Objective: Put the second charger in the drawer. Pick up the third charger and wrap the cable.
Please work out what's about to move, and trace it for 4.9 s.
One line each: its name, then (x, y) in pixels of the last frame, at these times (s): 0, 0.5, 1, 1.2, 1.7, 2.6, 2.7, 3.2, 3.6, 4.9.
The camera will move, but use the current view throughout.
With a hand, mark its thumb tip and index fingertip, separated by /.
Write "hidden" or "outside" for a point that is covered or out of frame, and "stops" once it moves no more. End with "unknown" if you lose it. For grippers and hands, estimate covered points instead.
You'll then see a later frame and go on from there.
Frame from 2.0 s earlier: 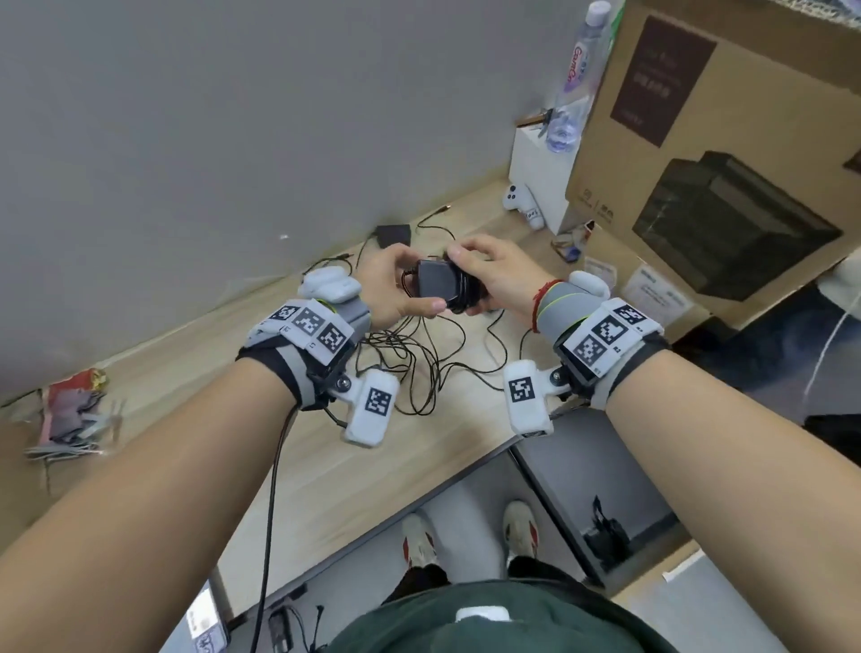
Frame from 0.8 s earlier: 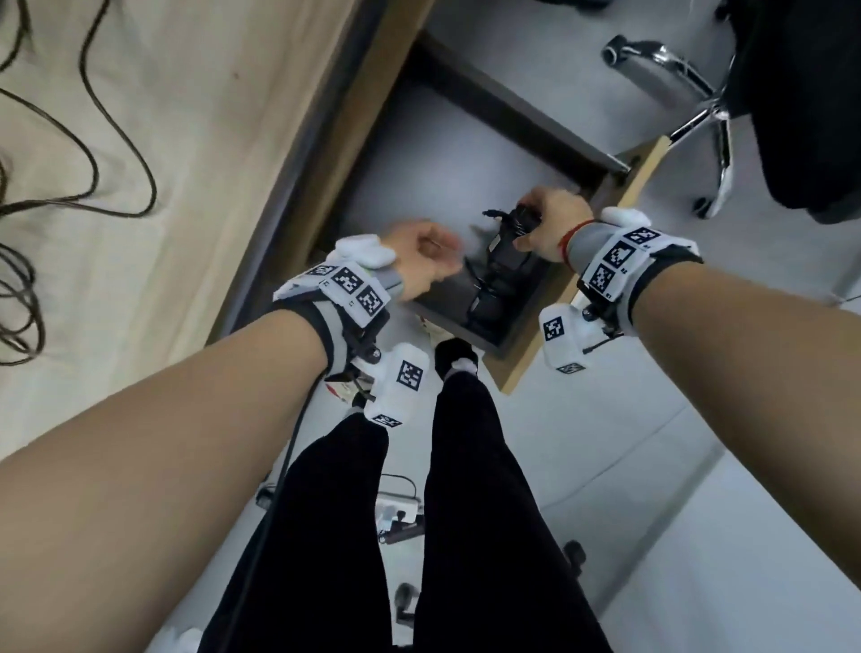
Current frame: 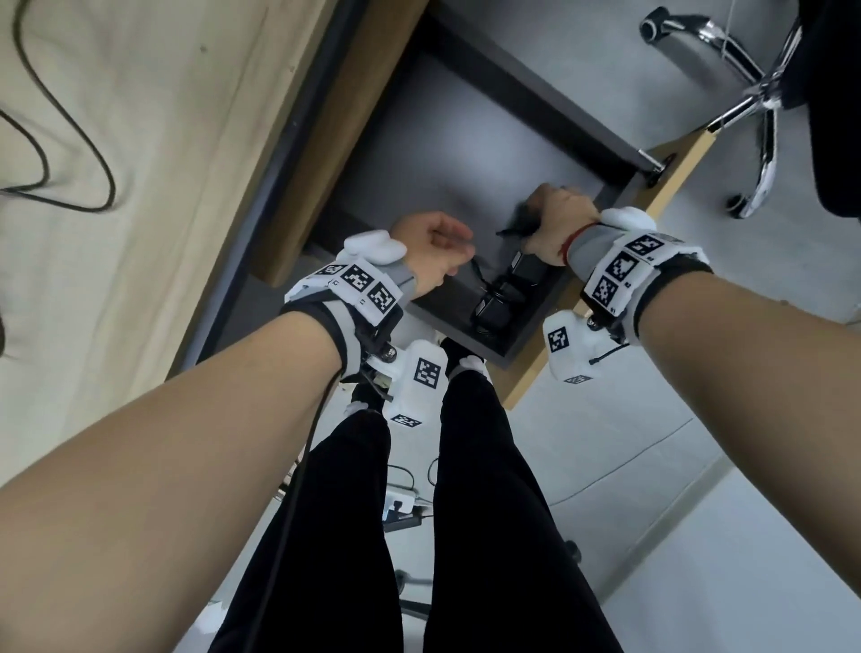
black charger with cable: (530, 259) hidden hidden hidden (481, 300) stops
left hand: (472, 249)/(470, 239) (335, 153)/(335, 143) outside outside outside unknown
right hand: (523, 244)/(534, 211) (348, 112)/(349, 107) outside outside outside unknown

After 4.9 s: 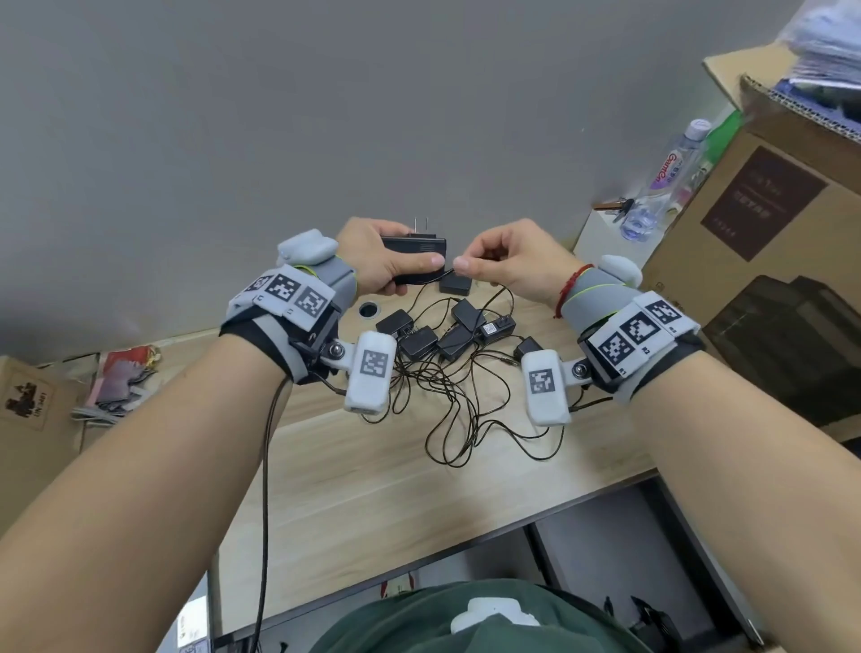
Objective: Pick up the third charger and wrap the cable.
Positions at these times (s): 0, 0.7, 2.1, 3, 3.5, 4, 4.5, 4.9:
black charger with cable: (416, 257) (444, 282) (431, 266) (416, 265) (437, 249) (399, 231) (426, 269) (437, 238)
left hand: (444, 255)/(428, 246) (465, 296)/(455, 284) (456, 285)/(427, 261) (448, 284)/(410, 259) (458, 261)/(428, 238) (427, 230)/(391, 225) (460, 285)/(422, 261) (459, 248)/(427, 232)
right hand: (452, 263)/(465, 274) (446, 233)/(463, 245) (443, 223)/(457, 231) (440, 219)/(442, 231) (448, 221)/(448, 239) (421, 267)/(420, 285) (446, 213)/(452, 220) (447, 231)/(441, 249)

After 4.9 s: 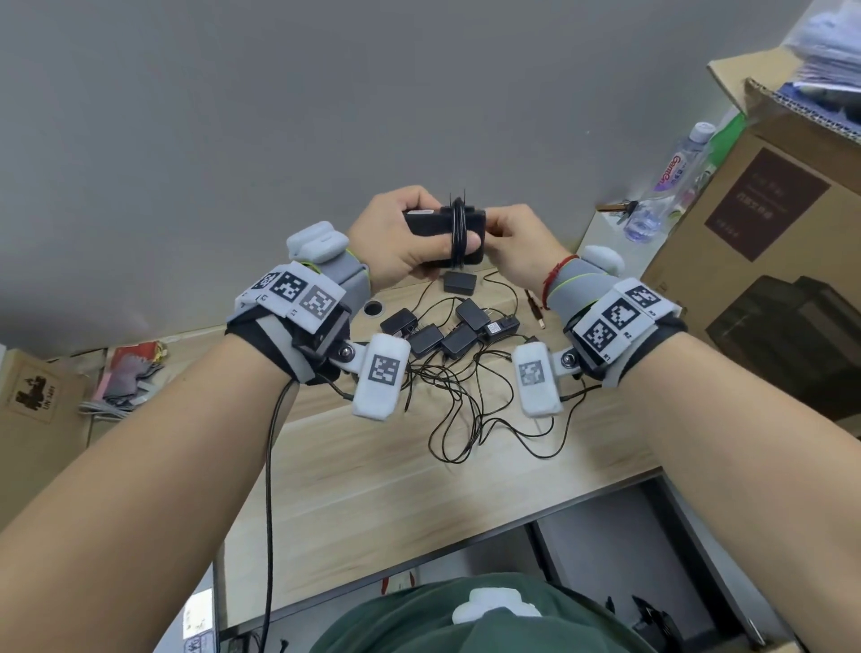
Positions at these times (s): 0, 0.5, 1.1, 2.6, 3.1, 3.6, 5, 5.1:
black charger with cable: (447, 234) (401, 227) (428, 263) (439, 249) (428, 260) (425, 261) (461, 273) (461, 273)
left hand: (469, 244)/(437, 228) (428, 227)/(392, 224) (443, 279)/(440, 246) (435, 243)/(434, 230) (444, 208)/(431, 259) (449, 216)/(437, 252) (488, 287)/(464, 293) (490, 292)/(466, 294)
right hand: (456, 228)/(449, 246) (434, 275)/(429, 290) (449, 251)/(451, 247) (459, 242)/(463, 213) (446, 241)/(454, 240) (447, 248)/(451, 233) (472, 230)/(476, 236) (471, 237)/(472, 244)

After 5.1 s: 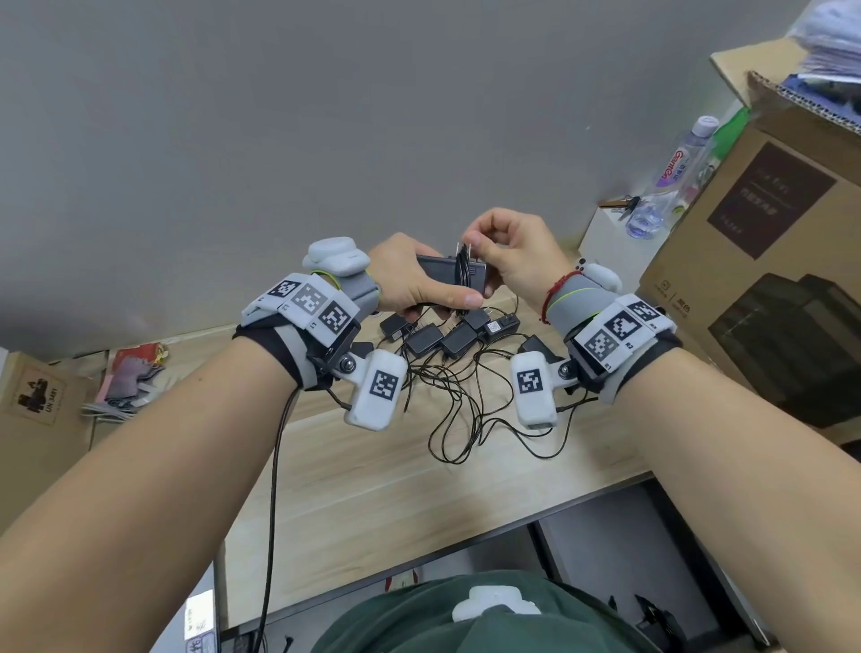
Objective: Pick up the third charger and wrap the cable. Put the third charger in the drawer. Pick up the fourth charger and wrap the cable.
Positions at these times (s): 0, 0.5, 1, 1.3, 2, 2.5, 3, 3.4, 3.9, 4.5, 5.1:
black charger with cable: (453, 276) (448, 249) (487, 297) (534, 339) (679, 514) (683, 593) (691, 612) (691, 607) (702, 610) hidden hidden
black charger with cable: hidden hidden hidden hidden (400, 368) (400, 368) (400, 368) (400, 368) (400, 368) (400, 368) (366, 351)
left hand: (484, 294)/(461, 296) (482, 249)/(449, 265) (496, 323)/(475, 296) (541, 367)/(514, 332) (644, 527)/(646, 494) (635, 589)/(633, 574) (640, 608)/(642, 599) (647, 605)/(648, 598) (660, 556)/(656, 552) (538, 435)/(530, 427) (377, 378)/(363, 361)
right hand: (467, 237)/(468, 245) (477, 264)/(458, 268) (495, 268)/(479, 303) (530, 317)/(517, 344) (666, 510)/(673, 502) (680, 591)/(697, 574) (693, 615)/(703, 599) (698, 612)/(705, 593) (674, 540)/(670, 538) (558, 424)/(558, 427) (439, 389)/(437, 381)

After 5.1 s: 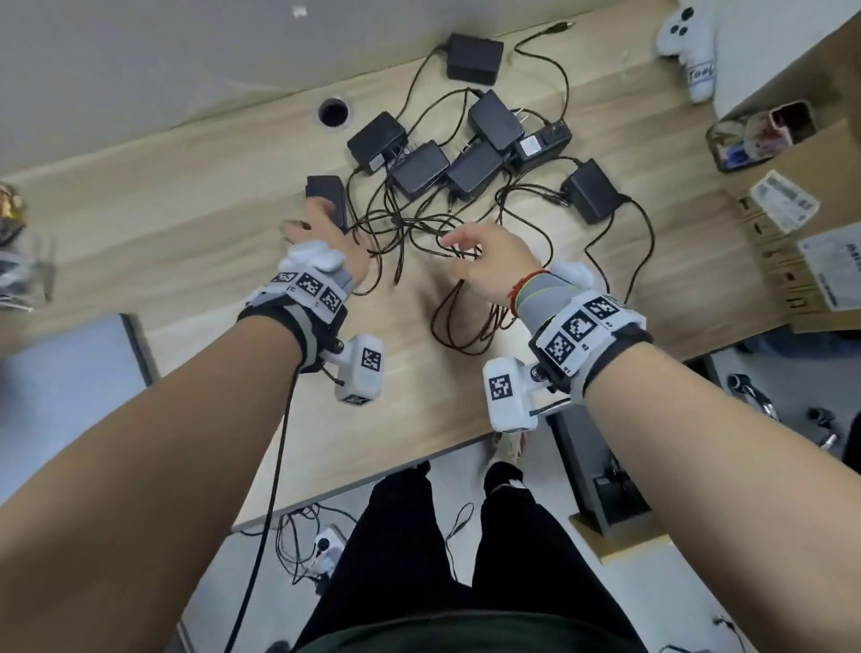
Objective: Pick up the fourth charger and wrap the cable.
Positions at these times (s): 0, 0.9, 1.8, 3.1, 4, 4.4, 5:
black charger with cable: (326, 199) (316, 232) outside outside outside outside outside
left hand: (350, 238)/(327, 212) (326, 261)/(317, 270) (477, 67)/(462, 50) outside outside outside outside
right hand: (448, 258)/(443, 244) (436, 249)/(433, 250) outside outside outside outside outside

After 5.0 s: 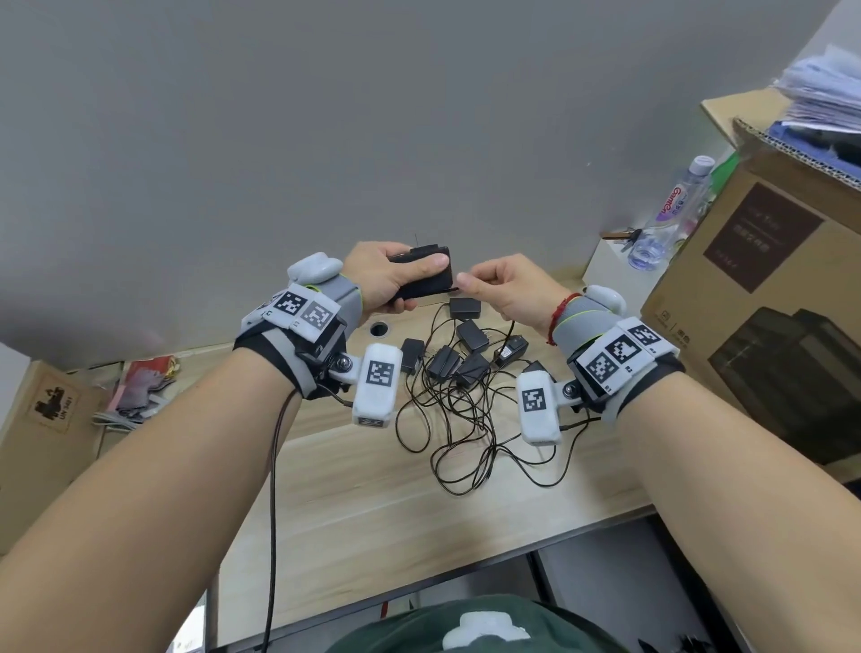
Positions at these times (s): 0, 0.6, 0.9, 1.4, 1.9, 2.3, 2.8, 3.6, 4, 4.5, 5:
black charger with cable: (424, 272) (427, 308) (436, 300) (402, 244) (401, 264) (412, 288) (430, 271) (412, 278) (409, 278) (438, 265) (404, 264)
left hand: (446, 254)/(435, 264) (457, 313)/(438, 310) (465, 305)/(448, 301) (427, 237)/(394, 245) (426, 263)/(394, 260) (442, 300)/(408, 286) (448, 281)/(418, 271) (445, 282)/(403, 273) (441, 283)/(401, 273) (457, 272)/(422, 259) (435, 259)/(396, 257)
right hand: (457, 275)/(457, 295) (443, 273)/(456, 272) (445, 262)/(454, 277) (423, 294)/(420, 321) (417, 270)/(427, 295) (420, 262)/(436, 255) (439, 243)/(447, 265) (428, 240)/(435, 243) (427, 232)/(436, 237) (446, 252)/(441, 269) (421, 286)/(425, 304)

